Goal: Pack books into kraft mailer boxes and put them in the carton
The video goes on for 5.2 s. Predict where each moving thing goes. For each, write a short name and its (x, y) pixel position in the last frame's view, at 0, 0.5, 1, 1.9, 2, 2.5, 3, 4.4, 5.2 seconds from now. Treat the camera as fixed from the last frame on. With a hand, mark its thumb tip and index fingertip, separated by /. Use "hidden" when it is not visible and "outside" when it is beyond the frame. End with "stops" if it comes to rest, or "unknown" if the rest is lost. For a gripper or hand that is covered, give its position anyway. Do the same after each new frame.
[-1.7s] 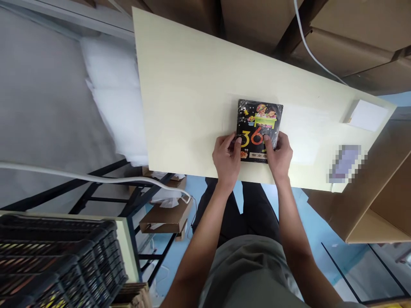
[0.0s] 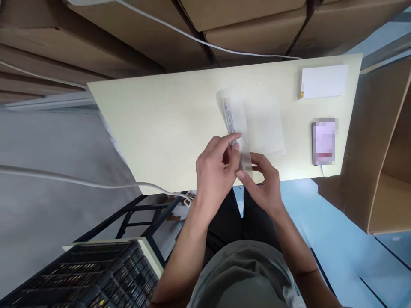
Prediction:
black 365 book: (234, 130) (238, 137) (252, 130) (249, 130) (246, 129) (247, 127) (246, 126) (142, 124) (123, 128)
translucent white foam sheet: (244, 127) (247, 129) (255, 129) (250, 129) (248, 128) (247, 126) (246, 125) (144, 122) (123, 128)
left hand: (240, 145)/(243, 138) (240, 120)/(240, 119) unknown
right hand: (239, 170)/(241, 154) (240, 165)/(241, 153) (265, 154)/(263, 148) (283, 148)/(281, 146) (281, 148)/(280, 147) (277, 150)/(274, 151) (269, 136)/(266, 130) (152, 136)/(160, 124) (140, 158)/(140, 138)

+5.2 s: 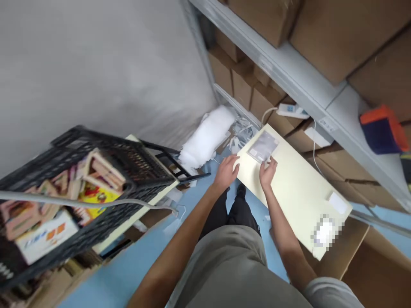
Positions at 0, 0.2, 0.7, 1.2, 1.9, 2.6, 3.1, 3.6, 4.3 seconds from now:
kraft mailer box with white label: hidden hidden outside outside outside outside (211, 225) (288, 199) (295, 198)
left hand: (238, 164)/(241, 158) (190, 194)/(196, 188) outside outside outside outside (139, 267)/(160, 231) unknown
right hand: (263, 162)/(268, 156) (242, 177)/(242, 170) (61, 296)/(65, 288) outside outside outside (264, 244)/(268, 220) (309, 227)/(306, 226) (301, 220)/(301, 217)

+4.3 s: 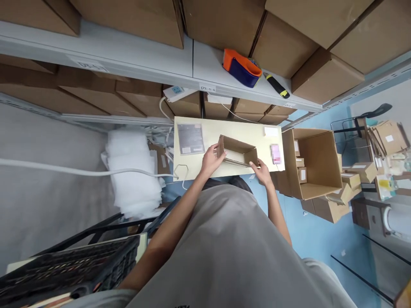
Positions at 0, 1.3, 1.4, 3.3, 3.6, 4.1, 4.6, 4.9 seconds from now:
kraft mailer box with white label: (238, 153) (243, 145) (243, 144) (243, 144) (245, 146) (241, 154) (241, 149) (239, 147)
left hand: (226, 152)/(221, 144) (234, 148)/(232, 144) (234, 145)/(225, 134) unknown
right hand: (250, 163)/(251, 160) (253, 154)/(252, 152) (254, 151)/(252, 152) (254, 142)/(248, 143) (257, 145)/(252, 145) (253, 153)/(249, 153) (252, 149)/(248, 147) (249, 147)/(247, 148)

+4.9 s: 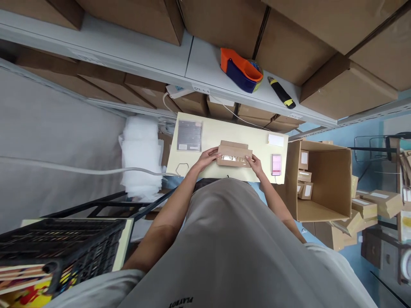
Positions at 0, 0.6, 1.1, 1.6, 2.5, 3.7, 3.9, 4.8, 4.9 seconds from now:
kraft mailer box with white label: (234, 155) (231, 156) (223, 154) stops
orange and blue tape dispenser: (241, 70) (241, 70) (238, 66) (222, 121) (221, 155) (242, 161) (243, 160) (248, 175) (245, 173)
left hand: (222, 155)/(221, 148) (227, 151)/(227, 136) (230, 101)/(237, 92) (210, 142)/(213, 139) (201, 157)/(198, 139) (214, 167)/(219, 166) (209, 169)/(217, 172) (204, 164)/(202, 165) (204, 162)/(202, 164)
right hand: (246, 156)/(246, 155) (242, 152)/(243, 144) (241, 81)/(245, 70) (217, 137)/(222, 129) (225, 166)/(229, 154) (247, 167)/(242, 162) (248, 165)/(243, 160) (250, 182)/(256, 177) (247, 180)/(253, 176)

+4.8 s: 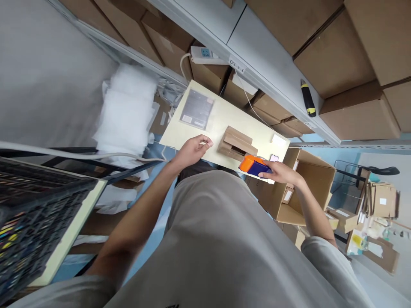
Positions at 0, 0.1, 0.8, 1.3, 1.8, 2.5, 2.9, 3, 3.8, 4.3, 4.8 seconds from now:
kraft mailer box with white label: (236, 145) (236, 145) (236, 145) (236, 145) (236, 145) (241, 140) (246, 145) (249, 147) (249, 152) (238, 148) (245, 150)
orange and blue tape dispenser: (255, 167) (252, 165) (249, 151) (250, 151) (249, 149) (249, 150) (254, 153) (263, 160) (273, 170) (263, 160) (282, 90)
left hand: (214, 143)/(211, 144) (213, 143)/(209, 143) (216, 138)/(212, 139) (222, 137)/(216, 137) (223, 134)/(219, 134) (229, 137)/(228, 136) (229, 139)/(229, 138) (230, 140)/(230, 140) (231, 144)/(228, 142) (220, 141)/(217, 140) (257, 104)/(260, 94)
right hand: (256, 174)/(260, 171) (253, 172)/(257, 170) (248, 157)/(250, 154) (248, 157)/(252, 155) (248, 155)/(252, 153) (248, 155)/(251, 153) (250, 161)/(257, 162) (262, 167)/(266, 169) (270, 174)/(274, 176) (261, 163)/(263, 162) (285, 106)/(286, 96)

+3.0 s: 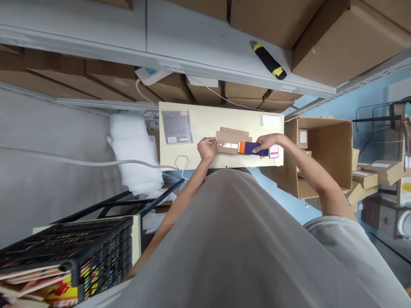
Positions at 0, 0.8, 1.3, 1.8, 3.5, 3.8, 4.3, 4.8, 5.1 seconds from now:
kraft mailer box with white label: (232, 141) (239, 145) (227, 145) (223, 148) (225, 144) (226, 145) (228, 138) (227, 137) (228, 132)
orange and blue tape dispenser: (253, 148) (273, 152) (261, 145) (232, 61) (216, 42) stops
left hand: (217, 141)/(218, 140) (220, 144)/(218, 142) (207, 145)/(205, 146) (209, 95)/(209, 82) (211, 143)/(210, 144) (209, 143)/(208, 141) (209, 152)/(211, 147) (205, 135)/(206, 127) (201, 138)/(204, 135)
right hand: (251, 156)/(260, 156) (270, 158)/(277, 157) (259, 150)/(260, 148) (239, 81)/(238, 69) unknown

